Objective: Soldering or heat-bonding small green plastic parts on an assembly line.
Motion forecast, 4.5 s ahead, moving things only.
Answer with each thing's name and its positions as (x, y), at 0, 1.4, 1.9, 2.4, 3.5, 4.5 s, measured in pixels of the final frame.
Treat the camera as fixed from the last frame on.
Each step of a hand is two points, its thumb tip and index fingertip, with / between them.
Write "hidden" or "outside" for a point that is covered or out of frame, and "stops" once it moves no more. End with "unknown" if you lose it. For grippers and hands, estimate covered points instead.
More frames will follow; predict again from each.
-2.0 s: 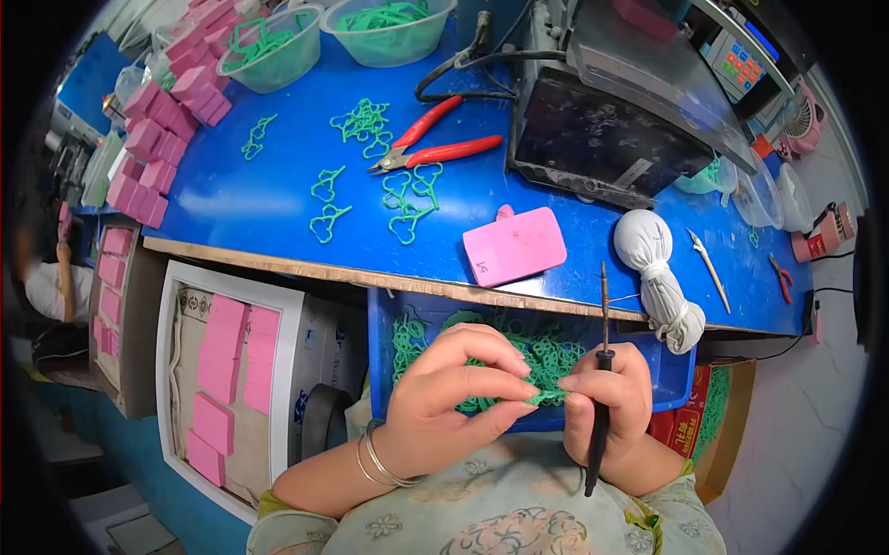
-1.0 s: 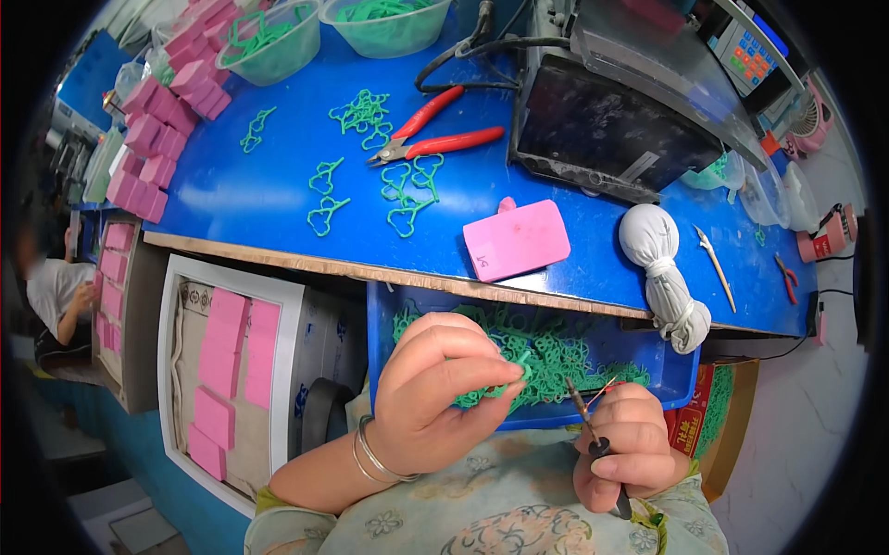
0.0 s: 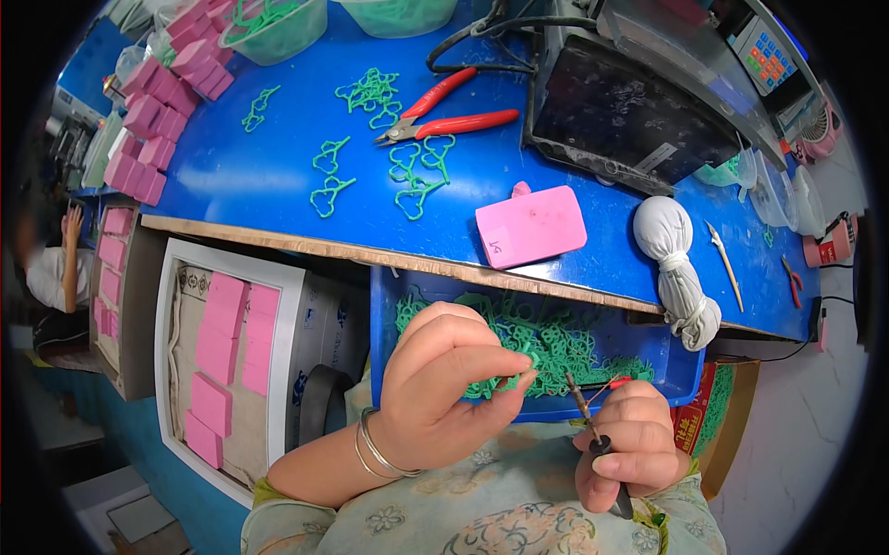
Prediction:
black-handled soldering iron: (600, 443) (594, 445) (592, 444) (588, 442) (595, 344) (601, 368)
green heart-shaped plastic piece: (529, 364) (529, 364) (528, 364) hidden (542, 373) (531, 391)
right hand: (578, 487)/(601, 458) (570, 485)/(591, 462) (569, 487)/(591, 460) (566, 496)/(585, 459) (546, 375)/(555, 356) (540, 409)/(554, 388)

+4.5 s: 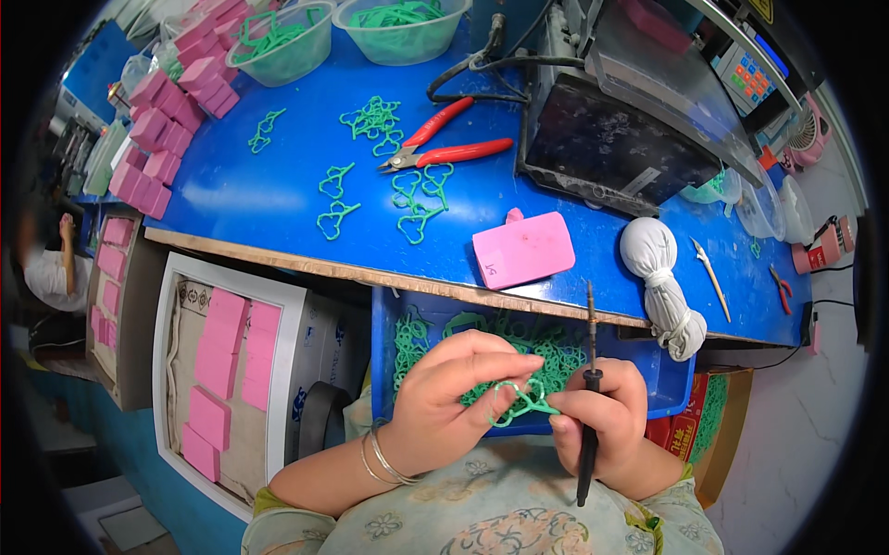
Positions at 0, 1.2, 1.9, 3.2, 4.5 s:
black-handled soldering iron: (592, 379) (618, 382) (569, 362) (590, 363) (595, 371)
green heart-shaped plastic piece: (526, 401) (544, 397) (535, 395) (540, 383) (533, 390)
left hand: (521, 392)/(537, 364) (516, 403)/(528, 378) (531, 412)/(535, 387) (515, 394)/(515, 361) unknown
right hand: (535, 419)/(548, 398) (551, 413)/(571, 397) (532, 393)/(537, 370) (546, 397)/(559, 381) (542, 414)/(555, 392)

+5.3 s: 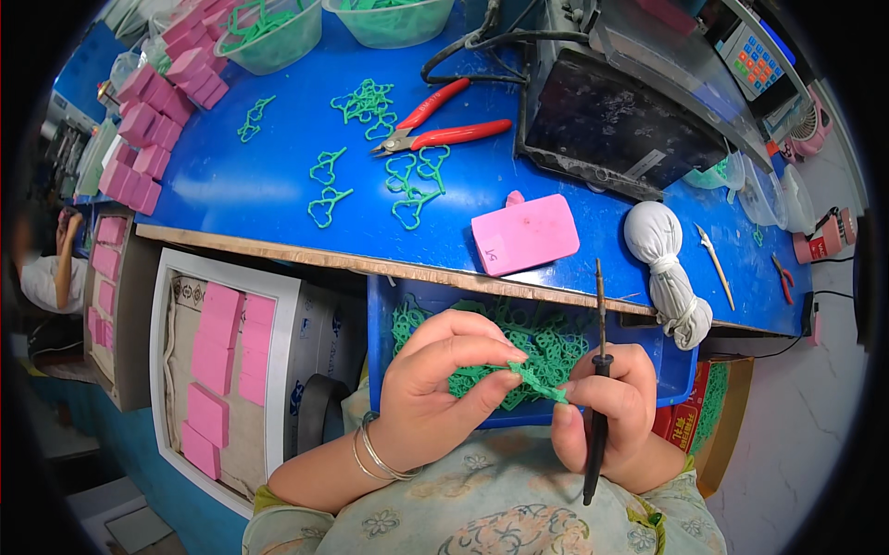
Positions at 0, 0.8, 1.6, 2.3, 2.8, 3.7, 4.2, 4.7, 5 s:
black-handled soldering iron: (603, 364) (809, 286) (829, 295) (595, 346) (592, 355) (582, 343) (586, 343) (571, 340) (586, 339)
green heart-shaped plastic piece: (535, 382) (805, 207) hidden hidden hidden hidden hidden hidden hidden
green heart-shaped plastic piece: (410, 210) (410, 210) (410, 210) (513, 381) (526, 383) stops
left hand: (514, 380)/(515, 355) outside (420, 237)/(394, 210) (507, 390)/(491, 373) (513, 399)/(518, 371) (524, 399)/(524, 375) (520, 399)/(525, 363) (525, 404)/(533, 372) (521, 398)/(522, 368)
right hand: (544, 409)/(560, 385) (803, 239)/(799, 239) (811, 309)/(813, 283) (543, 400)/(564, 366) (535, 405)/(555, 379) (535, 387)/(550, 363) (538, 382)/(553, 362) stops

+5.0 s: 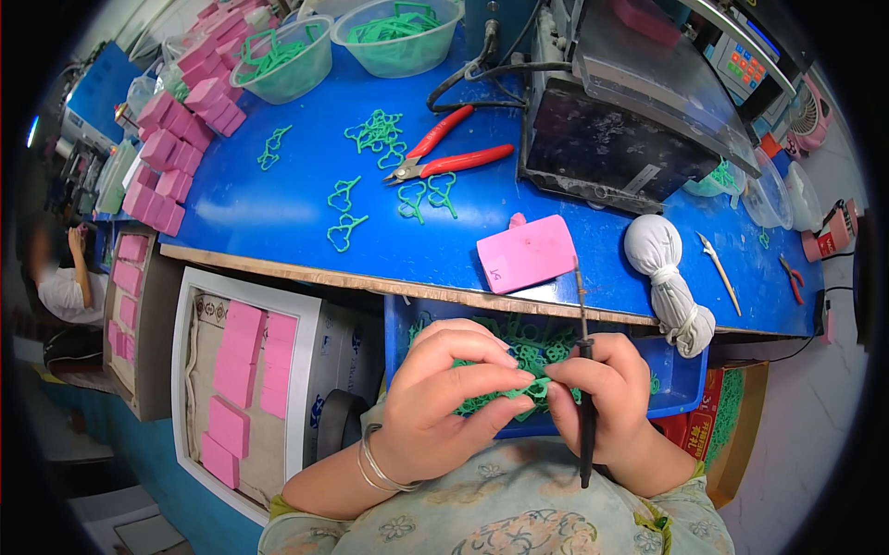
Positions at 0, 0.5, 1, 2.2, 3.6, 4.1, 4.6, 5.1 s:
black-handled soldering iron: (586, 350) (606, 358) (606, 348) (603, 361) (692, 374) (784, 217) (758, 336) (578, 353)
green heart-shaped plastic piece: (536, 388) (538, 389) (542, 375) (536, 389) (644, 424) hidden hidden hidden
green heart-shaped plastic piece: (343, 232) (343, 232) (343, 232) (343, 232) (343, 232) (371, 253) (405, 265) (536, 395)
left hand: (524, 405)/(523, 377) (518, 401)/(517, 362) (526, 419)/(528, 376) (511, 399)/(519, 371) (470, 343)/(434, 275) (383, 265)/(366, 239) (400, 283)/(392, 258) (513, 406)/(526, 369)
right hand: (540, 389)/(550, 370) (550, 395)/(565, 378) (558, 386)/(571, 371) (542, 407)/(559, 388) (632, 393)/(647, 379) (766, 191)/(772, 185) (706, 372)/(706, 345) (531, 403)/(550, 389)

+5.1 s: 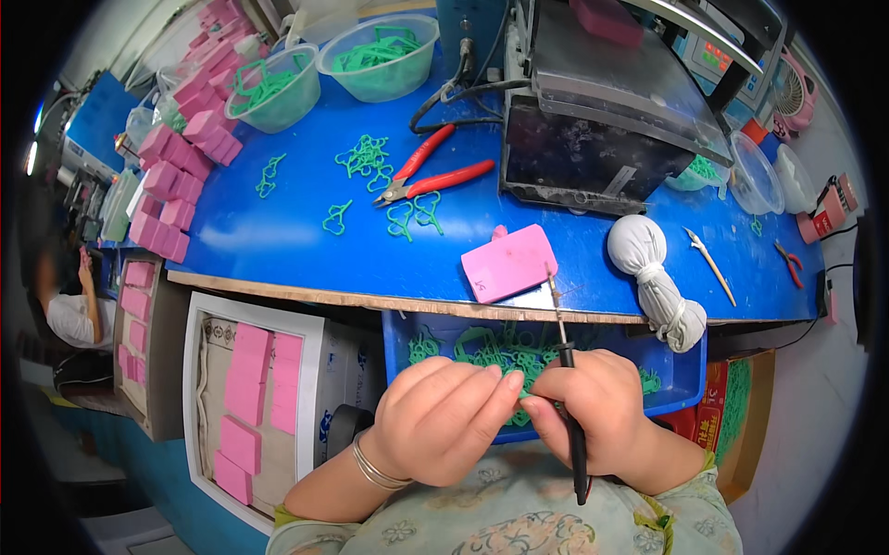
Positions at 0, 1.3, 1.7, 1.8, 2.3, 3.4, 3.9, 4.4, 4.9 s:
black-handled soldering iron: (565, 354) (584, 372) (595, 397) (584, 409) (589, 428) (572, 451) (571, 450) (566, 447) (577, 377)
green heart-shaped plastic piece: (522, 395) (514, 395) (504, 397) (503, 394) (506, 387) (499, 382) (502, 383) (505, 385) (509, 386)
right hand: (522, 405)/(539, 390) (517, 416)/(534, 394) (573, 459)/(556, 413) (574, 453)/(564, 422) (583, 465)/(581, 442) (566, 510)/(563, 467) (564, 510)/(560, 466) (566, 507)/(562, 463) (524, 431)/(535, 395)

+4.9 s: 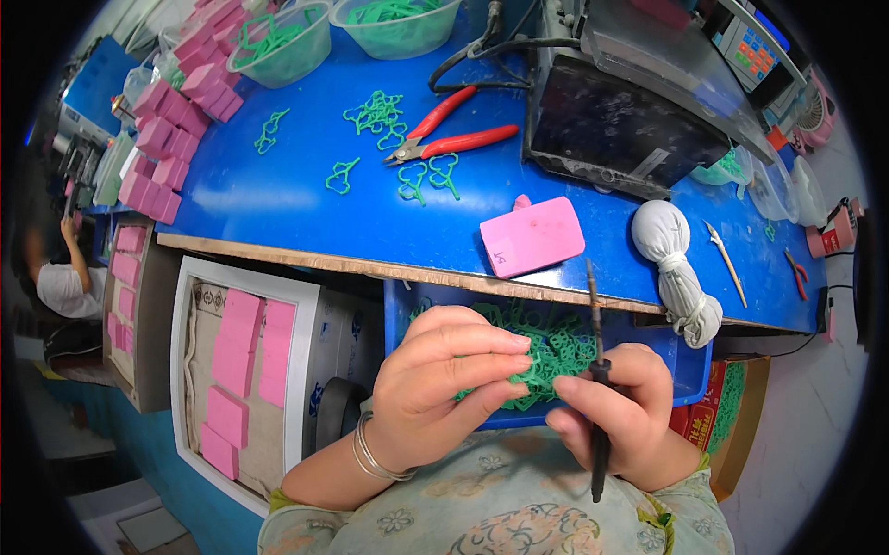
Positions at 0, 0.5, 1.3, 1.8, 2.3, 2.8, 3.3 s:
black-handled soldering iron: (600, 369) (574, 359) (600, 359) (587, 349) (576, 348) (612, 385) (592, 416)
left hand: (516, 390)/(525, 361) (528, 402)/(525, 376) (522, 388)/(515, 353) (523, 396)/(517, 368) (530, 405)/(529, 373) (520, 389)/(520, 371) (521, 386)/(520, 369)
right hand: (539, 423)/(556, 386) (537, 389)/(544, 369) (546, 395)/(562, 374) (544, 378)/(556, 361) (537, 376)/(548, 358) (587, 437)/(572, 398) (592, 467)/(561, 435)

